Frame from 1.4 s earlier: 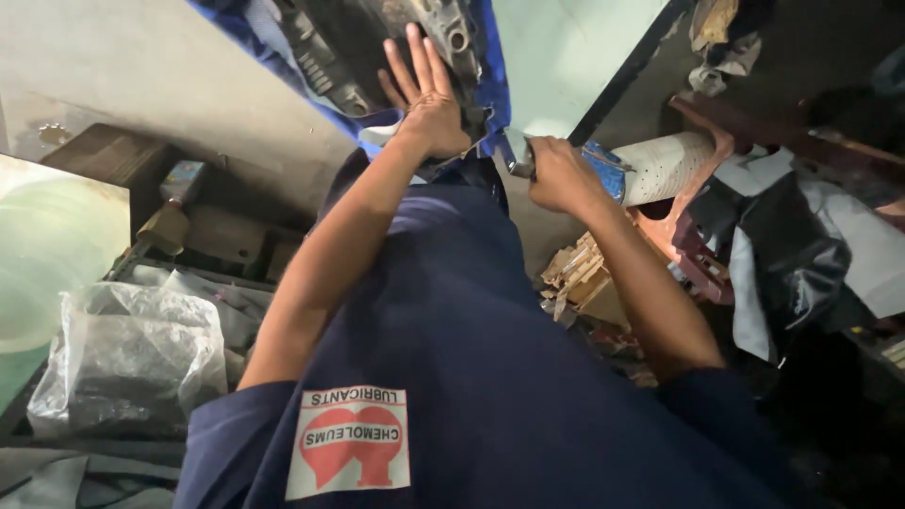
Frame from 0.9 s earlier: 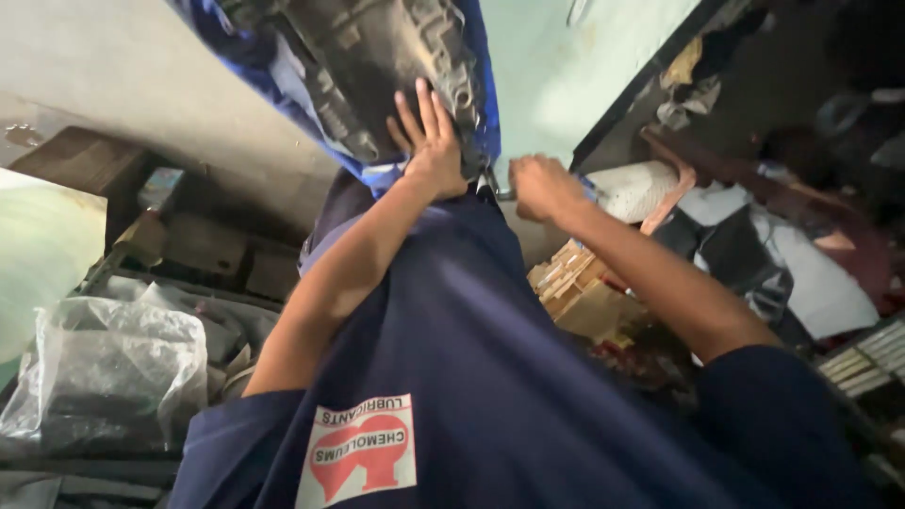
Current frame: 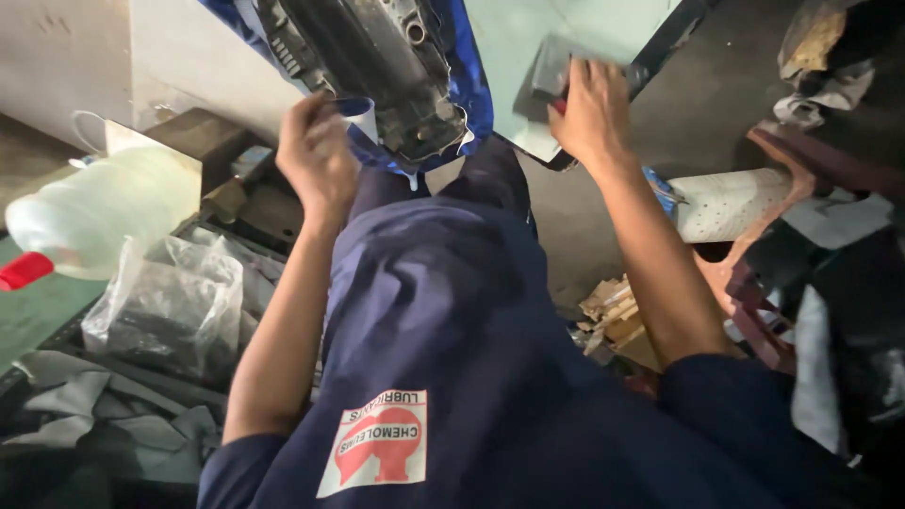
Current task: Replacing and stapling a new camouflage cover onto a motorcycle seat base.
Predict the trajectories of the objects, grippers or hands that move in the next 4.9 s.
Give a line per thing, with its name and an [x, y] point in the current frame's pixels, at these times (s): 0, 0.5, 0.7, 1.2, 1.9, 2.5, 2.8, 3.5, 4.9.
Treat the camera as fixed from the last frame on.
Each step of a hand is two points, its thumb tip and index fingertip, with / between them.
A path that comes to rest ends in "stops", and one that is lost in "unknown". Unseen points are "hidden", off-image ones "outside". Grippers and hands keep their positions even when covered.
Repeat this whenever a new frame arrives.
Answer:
grey staple gun: [553, 76] [531, 94] [531, 94] [531, 94] [531, 94] [531, 94] [527, 85] [515, 152] [519, 64]
motorcycle seat with blue cover: [375, 64] [375, 69] [346, 64] [355, 69] [331, 32] outside outside outside outside
left hand: [344, 123]/[330, 97] [417, 187]/[411, 182] [391, 134]/[409, 84] [404, 173]/[433, 96] [404, 196]/[428, 98] [418, 175]/[434, 99] [416, 173]/[433, 98] [411, 171]/[431, 98] [405, 166]/[430, 145]
right hand: [551, 110]/[566, 78] [421, 189]/[427, 188] [414, 185]/[416, 197] [422, 180]/[421, 200] [411, 177]/[411, 181] [496, 140]/[506, 147] [530, 103]/[549, 89] [499, 159]/[527, 140] [420, 178]/[419, 164]

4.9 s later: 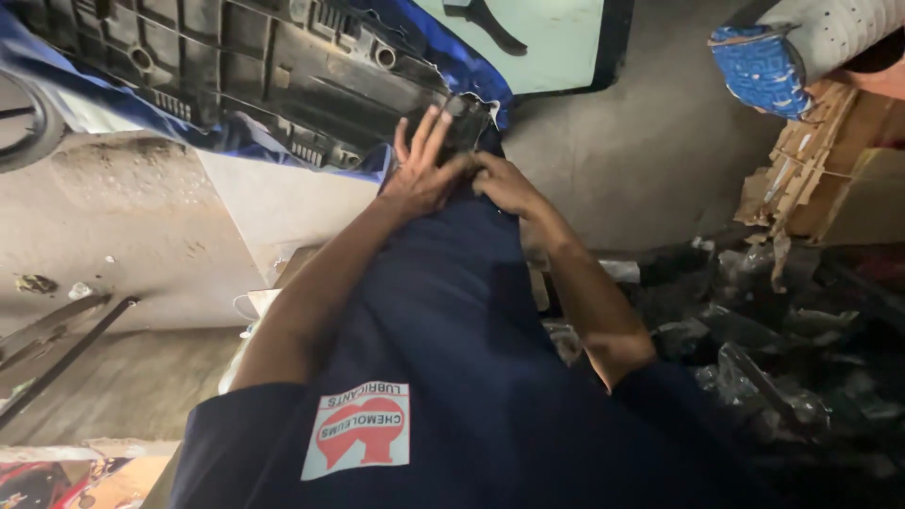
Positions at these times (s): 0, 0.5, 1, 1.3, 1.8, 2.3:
grey staple gun: [478, 14] [478, 14] [524, 122] [545, 170] [489, 166] [498, 170]
motorcycle seat with blue cover: [262, 78] [237, 46] [246, 45] [251, 55] [252, 59] [238, 53]
left hand: [454, 177]/[463, 143] [450, 183]/[471, 168] [455, 180]/[469, 165] [449, 196]/[472, 169] [443, 179]/[461, 158] [450, 166]/[480, 113]
right hand: [475, 179]/[467, 168] [496, 158]/[486, 151] unknown

